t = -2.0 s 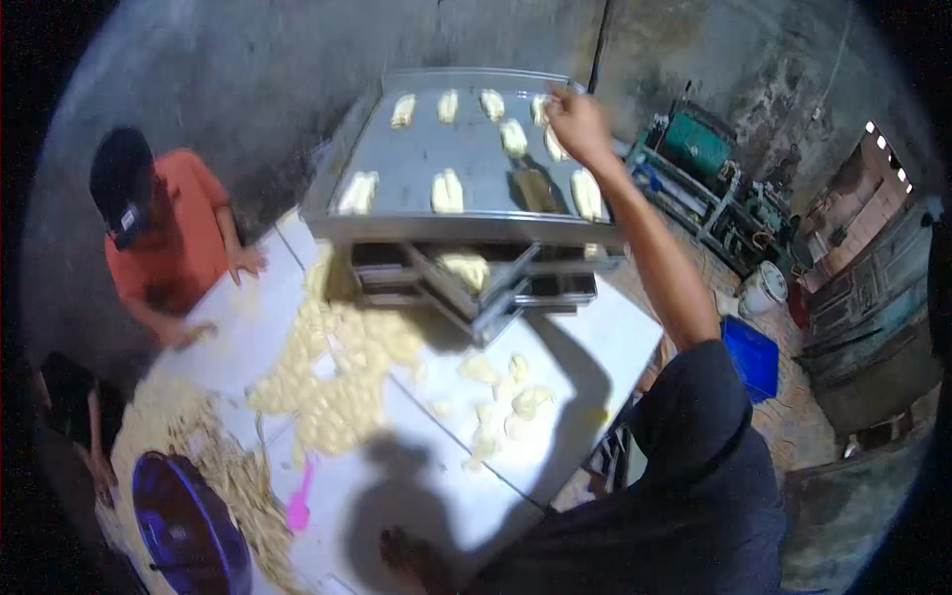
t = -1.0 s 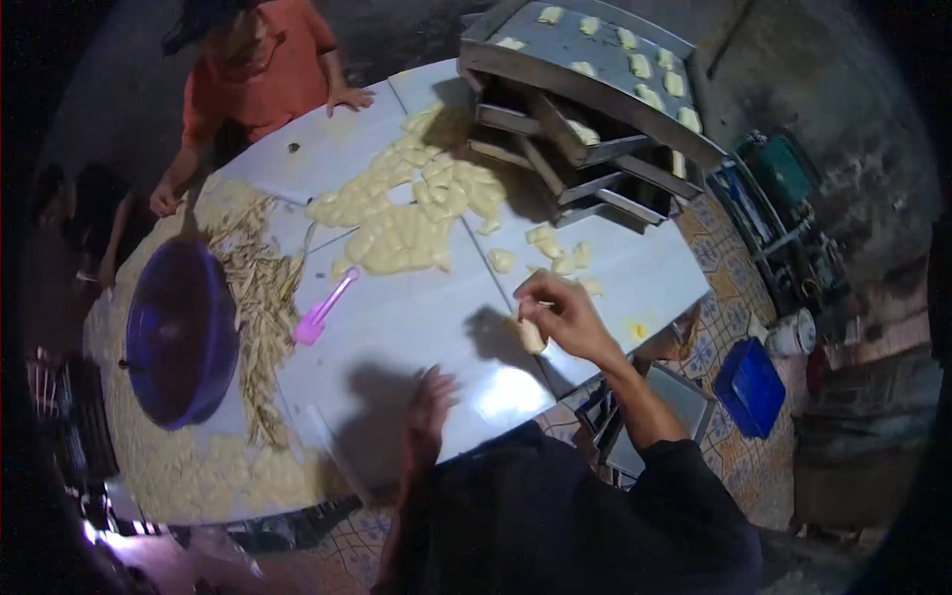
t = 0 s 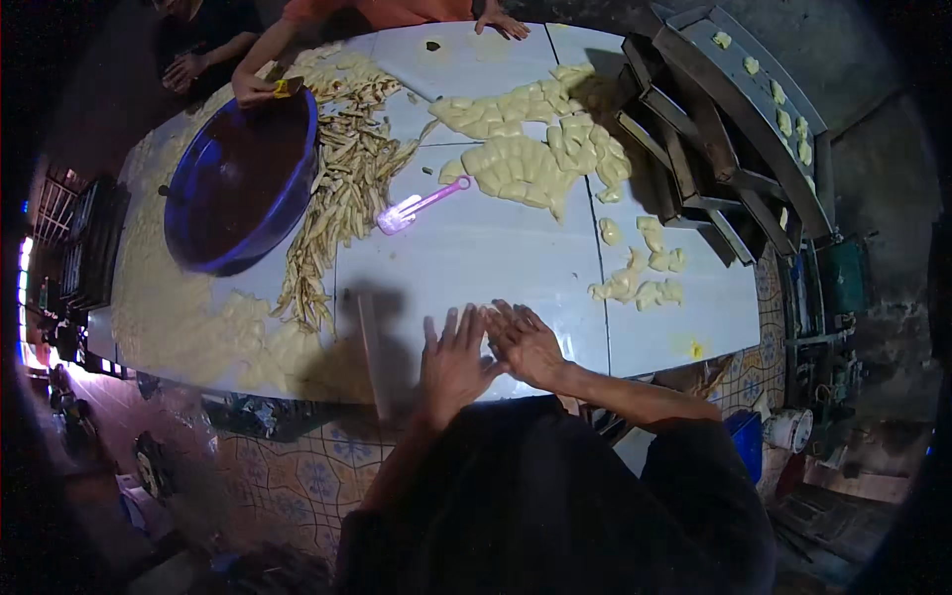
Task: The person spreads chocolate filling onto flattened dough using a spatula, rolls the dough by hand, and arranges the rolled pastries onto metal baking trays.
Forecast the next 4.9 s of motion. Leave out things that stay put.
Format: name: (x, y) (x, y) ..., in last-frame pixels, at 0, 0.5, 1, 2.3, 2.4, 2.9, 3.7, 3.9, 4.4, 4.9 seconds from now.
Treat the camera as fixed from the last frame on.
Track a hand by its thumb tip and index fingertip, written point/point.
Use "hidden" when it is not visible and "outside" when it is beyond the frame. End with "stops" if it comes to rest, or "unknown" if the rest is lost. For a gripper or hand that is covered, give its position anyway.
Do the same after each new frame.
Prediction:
pink spatula: (419, 205) (419, 205) (419, 205) (285, 205) (284, 202) (487, 303) (537, 255) stops
white rolling pin: (373, 357) (476, 321) (479, 311) (410, 327) (426, 332) (389, 324) (388, 341) (393, 352) (398, 350) (378, 355)
pale dough piece: (486, 345) (481, 322) stops
banana strip: hidden hidden hidden hidden hidden hidden hidden hidden (337, 299) (475, 298)
left hand: (503, 360)/(477, 307) (457, 338)/(467, 314) (470, 298)/(447, 265) (451, 352)/(432, 309) (456, 357)/(448, 315) (413, 335)/(401, 301) (414, 341)/(405, 312) (417, 344)/(410, 322) (424, 343)/(416, 321) (431, 328)/(428, 306)
right hand: (500, 347)/(489, 315) (503, 327)/(498, 306) (495, 295)/(491, 276) (282, 214)/(285, 213) (282, 217)/(287, 219) (494, 311)/(473, 307) (504, 255)/(502, 241) (346, 306)/(356, 298) (339, 307)/(339, 298) (477, 309)/(469, 292)

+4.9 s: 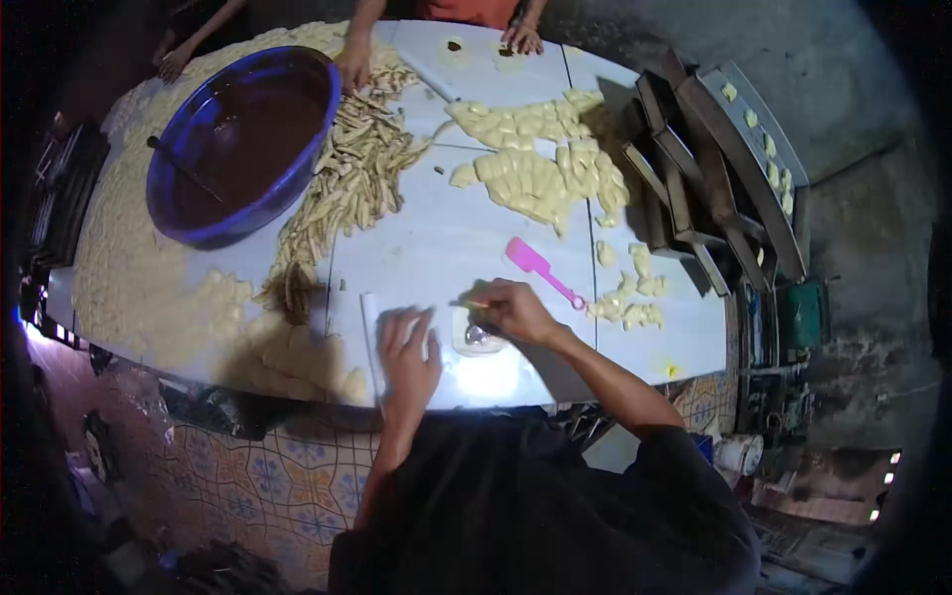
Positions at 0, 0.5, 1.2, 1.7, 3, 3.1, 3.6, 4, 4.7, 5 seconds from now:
pale dough piece: (478, 326) (474, 323) (481, 319) (480, 295) (485, 381) stops
pale dough piece: (604, 253) (604, 253) (604, 253) (604, 253) (604, 253) (604, 253) (604, 253) (613, 246) (467, 318) (480, 333)
banana strip: (474, 303) (474, 332) hidden hidden hidden hidden hidden hidden hidden hidden
left hand: (429, 330)/(429, 307) (450, 333)/(455, 324) (466, 341)/(471, 314) (473, 278)/(443, 246) (409, 371)/(403, 343) (397, 377)/(392, 355) (423, 370)/(411, 347) (425, 345)/(424, 334) (454, 315)/(428, 285) (500, 362)/(471, 299)
right hand: (476, 315)/(469, 298) (497, 339)/(486, 329) (497, 345)/(495, 322) (480, 285)/(506, 254) (591, 365)/(597, 346) (499, 349)/(500, 319) (420, 330)/(415, 288) (600, 258)/(597, 242) (481, 333)/(474, 303) (486, 332)/(477, 304)

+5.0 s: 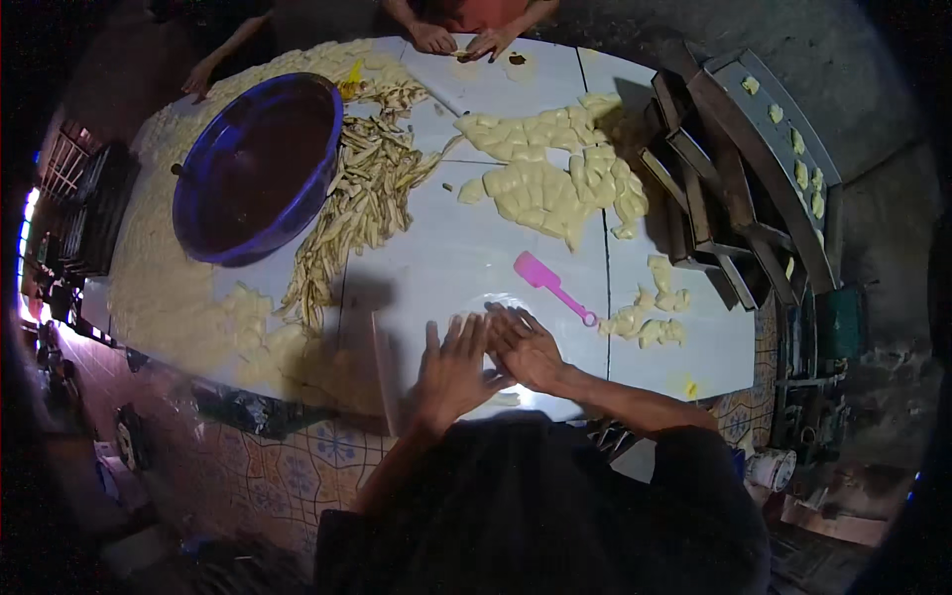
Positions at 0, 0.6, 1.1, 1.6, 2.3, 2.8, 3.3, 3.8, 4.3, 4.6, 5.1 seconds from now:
pink spatula: (553, 287) (553, 287) (553, 287) (542, 278) (283, 211) (348, 225) (511, 340) (576, 265) stops
white rolling pin: (385, 372) (474, 321) (480, 303) (446, 265) (431, 354) (410, 347) (395, 333) (393, 349) (394, 344) (392, 350) (376, 366)
pale dough piece: (488, 348) (481, 331) stops
banana strip: hidden hidden hidden hidden hidden hidden hidden hidden (340, 293) (400, 299) (487, 340)
left hand: (510, 376)/(482, 314) (450, 334)/(462, 313) (458, 279)/(435, 248) (452, 283)/(458, 242) (464, 380)/(450, 348) (435, 369)/(421, 334) (416, 349)/(403, 313) (426, 357)/(413, 324) (428, 354)/(418, 326) (416, 356)/(408, 326) (470, 352)/(470, 332)
right hand: (497, 346)/(489, 318) (499, 325)/(498, 307) (495, 285)/(493, 267) (546, 286)/(559, 272) (293, 215)/(295, 213) (365, 221)/(353, 232) (519, 360)/(508, 334) (461, 282)/(454, 268) (343, 291)/(343, 286) (402, 294)/(400, 288) (517, 345)/(513, 334)

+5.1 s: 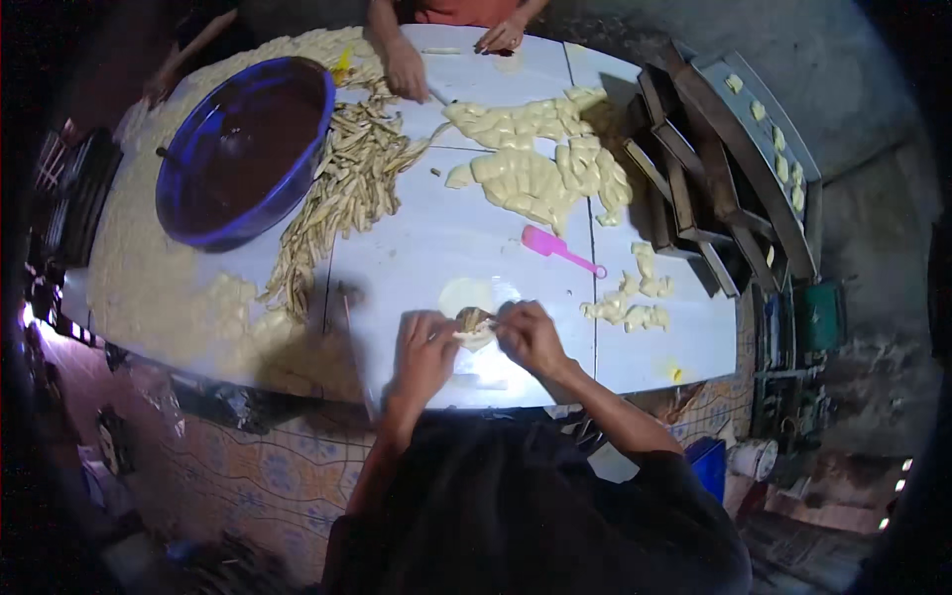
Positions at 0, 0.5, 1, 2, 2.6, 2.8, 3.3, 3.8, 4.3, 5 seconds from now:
pale dough piece: (476, 385) (476, 385) (476, 385) (481, 397) (532, 375) (708, 206) (758, 134) stops
pale dough piece: (469, 314) (464, 303) (460, 299) (478, 386) (537, 368) (723, 209) (764, 136) stops
pale dough piece: hidden hidden hidden (655, 315) (655, 315) (655, 315) (655, 315) (645, 317) (556, 335) (479, 344)
left hand: (455, 338)/(456, 318) (447, 304)/(454, 299) (455, 319)/(458, 299) (457, 382)/(466, 360) (536, 370)/(518, 309) (528, 304)/(511, 268) (446, 335)/(438, 318) (442, 336)/(448, 322) (533, 339)/(536, 313) (487, 363)/(454, 311)
right hand: (503, 331)/(498, 320) (483, 302)/(471, 294) (473, 309)/(466, 288) (511, 390)/(488, 368) (565, 343)/(516, 334) (740, 194)/(715, 172) (793, 135)/(787, 133) (649, 310)/(653, 306) (589, 326)/(582, 307) (493, 347)/(483, 316)

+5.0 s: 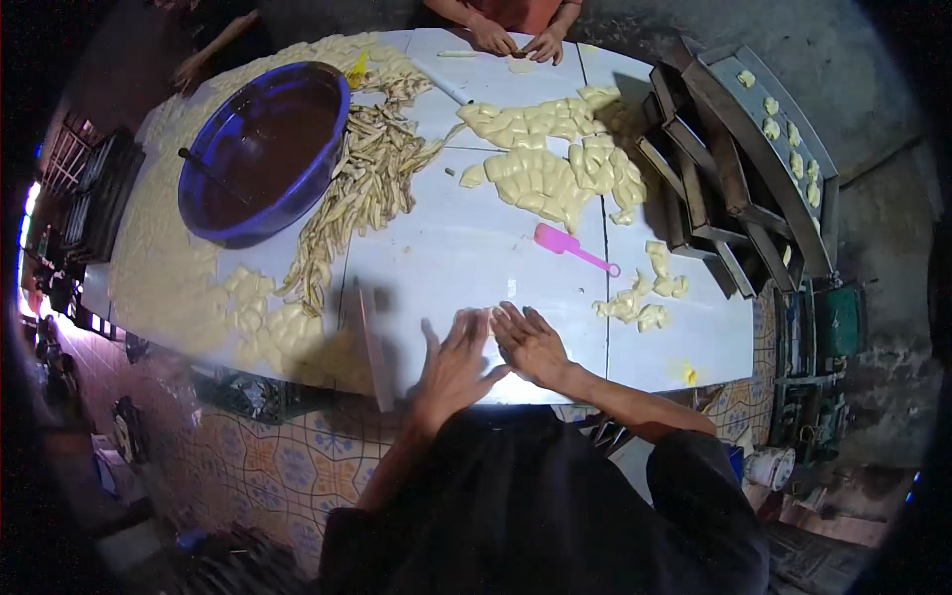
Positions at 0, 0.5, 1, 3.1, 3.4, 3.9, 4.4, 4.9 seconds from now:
pink spatula: (574, 248) (574, 248) (574, 248) (514, 342) (531, 350) (573, 267) stops
white rolling pin: (375, 347) (479, 325) (483, 314) (393, 311) (394, 317) (399, 341) (377, 333) (376, 352)
pale dough piece: (491, 342) (488, 327) stops
banana strip: hidden hidden hidden hidden hidden (333, 279) (421, 280) (484, 333)
left hand: (498, 361)/(466, 309) (465, 341)/(477, 318) (471, 293)/(449, 260) (406, 330)/(406, 304) (406, 333)/(407, 307) (425, 347)/(419, 317) (403, 339)/(391, 311) (471, 333)/(472, 325)
right hand: (505, 346)/(495, 314) (509, 336)/(506, 312) (503, 298)/(498, 276) (517, 359)/(498, 333) (536, 357)/(534, 346) (349, 282)/(333, 272) (438, 282)/(415, 274) (500, 334)/(489, 325)

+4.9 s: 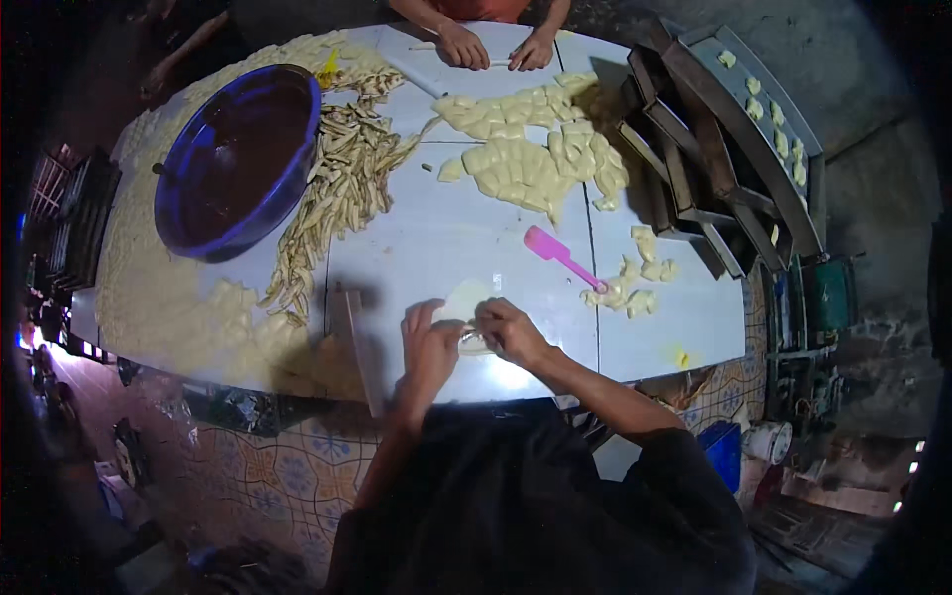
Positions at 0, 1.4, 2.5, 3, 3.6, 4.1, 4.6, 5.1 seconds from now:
pale dough piece: (470, 318) (457, 262) hidden (483, 371) stops
pale dough piece: hidden (655, 269) (655, 269) (655, 269) (655, 269) (639, 278) (464, 313) (470, 314)
left hand: (458, 330)/(457, 321) (447, 253)/(415, 231) (422, 375)/(412, 352) (400, 381)/(390, 364) (397, 355)/(396, 344) (431, 335)/(434, 329) (449, 310)/(440, 300) (485, 351)/(457, 305)
right hand: (486, 329)/(475, 320) (457, 245)/(468, 217) (645, 360)/(668, 348) (425, 355)/(410, 322) (570, 268)/(573, 263) (630, 282)/(630, 271) (477, 300)/(469, 278) (492, 333)/(484, 305)

